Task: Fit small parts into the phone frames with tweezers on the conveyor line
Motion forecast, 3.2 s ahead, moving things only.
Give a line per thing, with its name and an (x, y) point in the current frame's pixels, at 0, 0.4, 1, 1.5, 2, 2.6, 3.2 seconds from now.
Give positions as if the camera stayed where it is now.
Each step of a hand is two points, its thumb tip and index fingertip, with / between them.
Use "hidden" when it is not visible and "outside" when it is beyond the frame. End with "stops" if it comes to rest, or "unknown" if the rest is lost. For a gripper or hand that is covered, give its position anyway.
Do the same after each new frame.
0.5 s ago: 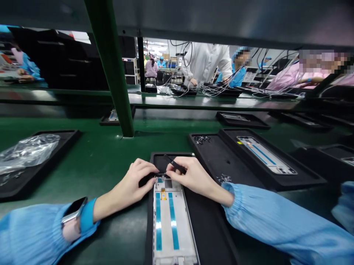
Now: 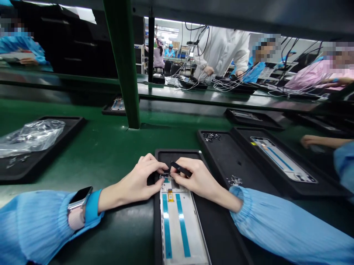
black tweezers: (181, 169) (176, 171) (169, 176) (177, 168) (175, 159) (197, 152) (183, 158)
left hand: (162, 178)/(169, 170) (162, 177)/(168, 170) (162, 179)/(170, 178) (164, 180)/(169, 183) (164, 178)/(171, 178) (165, 177)/(166, 181) (164, 174)/(164, 181)
right hand: (176, 174)/(175, 177) (174, 174)/(177, 177) (174, 178)/(173, 178) (174, 174)/(172, 176) (173, 173)/(170, 174) (185, 146)/(180, 161) (171, 164)/(172, 166)

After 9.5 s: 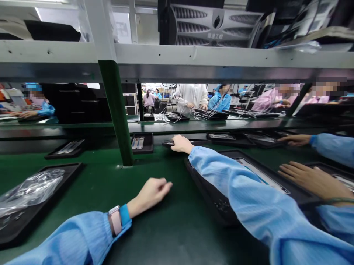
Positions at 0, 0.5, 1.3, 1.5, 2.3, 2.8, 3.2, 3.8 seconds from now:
black tweezers: hidden outside hidden hidden hidden (203, 168) (200, 158) (178, 194)
black tray with phone frame: (187, 144) (167, 235) (194, 238) (195, 247) stops
left hand: (169, 185)/(160, 194) (148, 164)/(146, 165) (173, 179)/(172, 181) (173, 180)/(171, 183) (174, 181)/(171, 183) (174, 180)/(171, 183) (169, 174)/(170, 175) (166, 201)/(167, 208)
right hand: (173, 147)/(175, 144) outside (198, 163)/(198, 166) (197, 164)/(198, 166) (202, 167)/(200, 168) (203, 170)/(198, 173) (193, 168)/(192, 169) (171, 199)/(171, 204)

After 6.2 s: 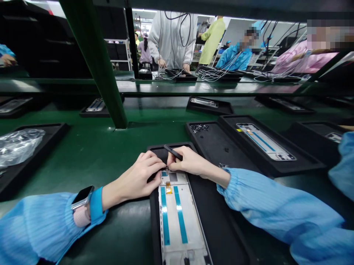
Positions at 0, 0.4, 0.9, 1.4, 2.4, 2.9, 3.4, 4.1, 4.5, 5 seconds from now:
black tweezers: (174, 153) (192, 148) (177, 151) (177, 157) (177, 151) (189, 145) (181, 129) (190, 142) (196, 151) hidden
black tray with phone frame: (191, 208) (191, 208) (191, 208) (191, 208) (195, 213) (208, 177) (150, 100) (145, 100) stops
black tray with phone frame: (209, 105) (209, 105) (209, 105) (209, 105) (209, 105) (209, 105) (209, 105) (193, 100) (166, 155) (160, 199)
left hand: (161, 173)/(167, 171) (162, 174)/(167, 174) (158, 173)/(164, 174) (158, 173)/(162, 175) (171, 219)/(172, 218) (160, 195)/(158, 195) (145, 120)/(144, 117) (146, 118)/(145, 116) (140, 115)/(142, 117) (148, 142)/(155, 137)
right hand: (170, 168)/(170, 167) (182, 137)/(177, 156) (168, 157)/(171, 158) (168, 162)/(170, 167) (169, 157)/(171, 160) (182, 142)/(180, 152) (184, 137)/(182, 137) (190, 106)/(191, 101) (202, 148)/(191, 144) (206, 130)/(201, 131)

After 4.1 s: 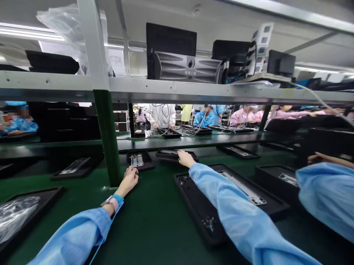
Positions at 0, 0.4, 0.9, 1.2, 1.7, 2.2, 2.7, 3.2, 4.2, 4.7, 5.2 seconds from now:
black tweezers: (178, 195) (183, 203) hidden hidden hidden hidden (190, 185) (166, 205) (169, 193) (169, 193) (159, 211)
black tray with phone frame: (176, 156) (154, 206) outside (171, 259) outside stops
left hand: (141, 172)/(139, 170) (135, 171)/(137, 172) (141, 198)/(148, 191) (140, 203)/(147, 195) (141, 203)/(147, 195) (141, 203)/(147, 195) (142, 203)/(147, 196) (158, 218)/(160, 217) (156, 204)/(157, 209) (152, 202)/(156, 201) (142, 226)/(148, 229)
right hand: (176, 159)/(177, 155) (189, 200)/(178, 196) (191, 181)/(187, 182) (188, 185)/(189, 187) (189, 183)/(192, 187) (193, 182)/(195, 186) (190, 187)/(190, 188) (169, 214)/(175, 215) (157, 202)/(157, 205) (159, 202)/(159, 206) (156, 222)/(155, 225)

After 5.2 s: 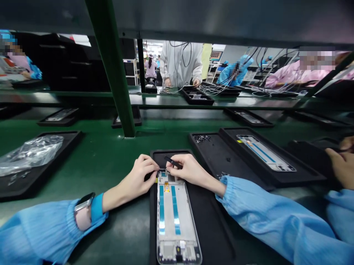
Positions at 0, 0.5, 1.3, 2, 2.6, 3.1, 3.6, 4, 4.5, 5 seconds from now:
black tweezers: (174, 163) (175, 168) (172, 172) (175, 158) (174, 157) (173, 158) (188, 154) (179, 157) (178, 159) (178, 155)
left hand: (157, 172)/(162, 174) (159, 177)/(162, 178) (159, 177)/(162, 176) (160, 177)/(168, 175) (164, 172)/(165, 176) (165, 171)/(164, 177) (164, 176)/(167, 180) (162, 172)/(163, 179) stops
right hand: (170, 171)/(169, 173) (172, 172)/(172, 174) (172, 175)/(172, 175) (171, 171)/(170, 173) (173, 172)/(172, 173) (172, 172)/(171, 173) (182, 145)/(177, 162) (170, 159)/(171, 161) (169, 164)/(171, 167) (170, 160)/(173, 162)

